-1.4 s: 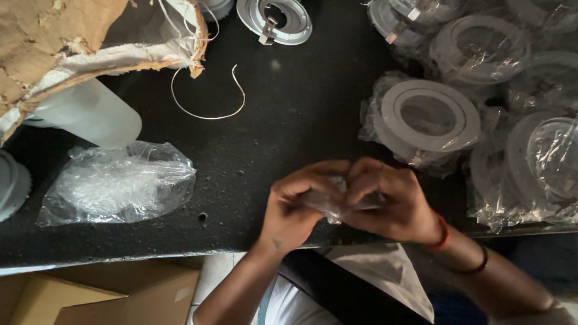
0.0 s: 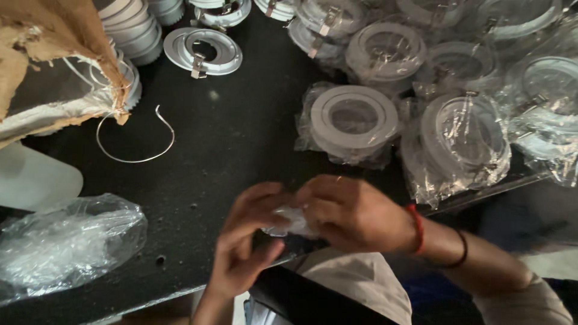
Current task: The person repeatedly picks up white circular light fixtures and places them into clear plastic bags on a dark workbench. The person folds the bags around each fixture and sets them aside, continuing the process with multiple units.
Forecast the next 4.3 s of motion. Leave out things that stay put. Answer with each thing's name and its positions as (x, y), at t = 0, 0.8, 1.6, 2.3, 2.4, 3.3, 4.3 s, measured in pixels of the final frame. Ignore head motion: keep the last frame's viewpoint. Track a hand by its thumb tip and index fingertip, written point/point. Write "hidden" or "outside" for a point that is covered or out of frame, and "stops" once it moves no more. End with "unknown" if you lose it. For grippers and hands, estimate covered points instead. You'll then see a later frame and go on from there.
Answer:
white ring fixture wrapped in plastic: (291, 220) (358, 108) (362, 106) stops
bundle of clear plastic bags: (63, 246) (63, 246) (189, 205) (171, 203) (128, 216) (76, 242) (76, 242)
single clear plastic bag: hidden hidden hidden (237, 196) (247, 192) (251, 184) (262, 174)
left hand: (279, 245)/(282, 227) (202, 239)/(198, 233) (190, 207)/(159, 193) (183, 212)/(168, 194) (143, 226)/(133, 209) (269, 217)/(266, 195) (297, 216)/(298, 215)
right hand: (319, 229)/(317, 219) (351, 162)/(354, 147) (263, 219)/(250, 209) (264, 192)/(261, 189) (286, 187)/(283, 187) (286, 206)/(282, 196) (247, 188)/(250, 146)

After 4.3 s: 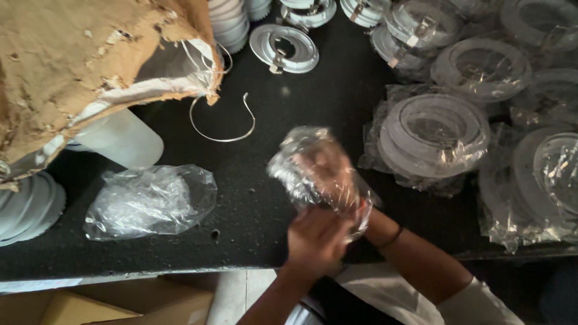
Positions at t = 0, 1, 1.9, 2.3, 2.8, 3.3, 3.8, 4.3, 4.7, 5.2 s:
single clear plastic bag: (318, 176) (311, 177) (294, 186) (270, 158) (271, 156) (246, 157) (273, 171) (300, 173) (318, 168) (292, 169)
white ring fixture with spring clips: (287, 47) (287, 47) (287, 47) (286, 47) (308, 56) (333, 119) (361, 218) (322, 205) (318, 173) (295, 160)
left hand: (347, 226)/(348, 225) (294, 159)/(287, 137) (338, 223)/(335, 177) (320, 194)/(311, 160) (315, 180)/(315, 155) (289, 156)/(289, 144) (320, 158)/(324, 157) (355, 191)/(359, 176) (322, 225)/(300, 193) (271, 220)/(271, 206)
right hand: (300, 186)/(309, 147) (314, 206)/(315, 173) (308, 110)/(308, 100) (270, 60)/(286, 46) (277, 69)/(293, 71) (361, 168)/(367, 147) (387, 281)/(362, 247) (344, 251)/(330, 228) (322, 216)/(317, 188) (307, 200)/(296, 173)

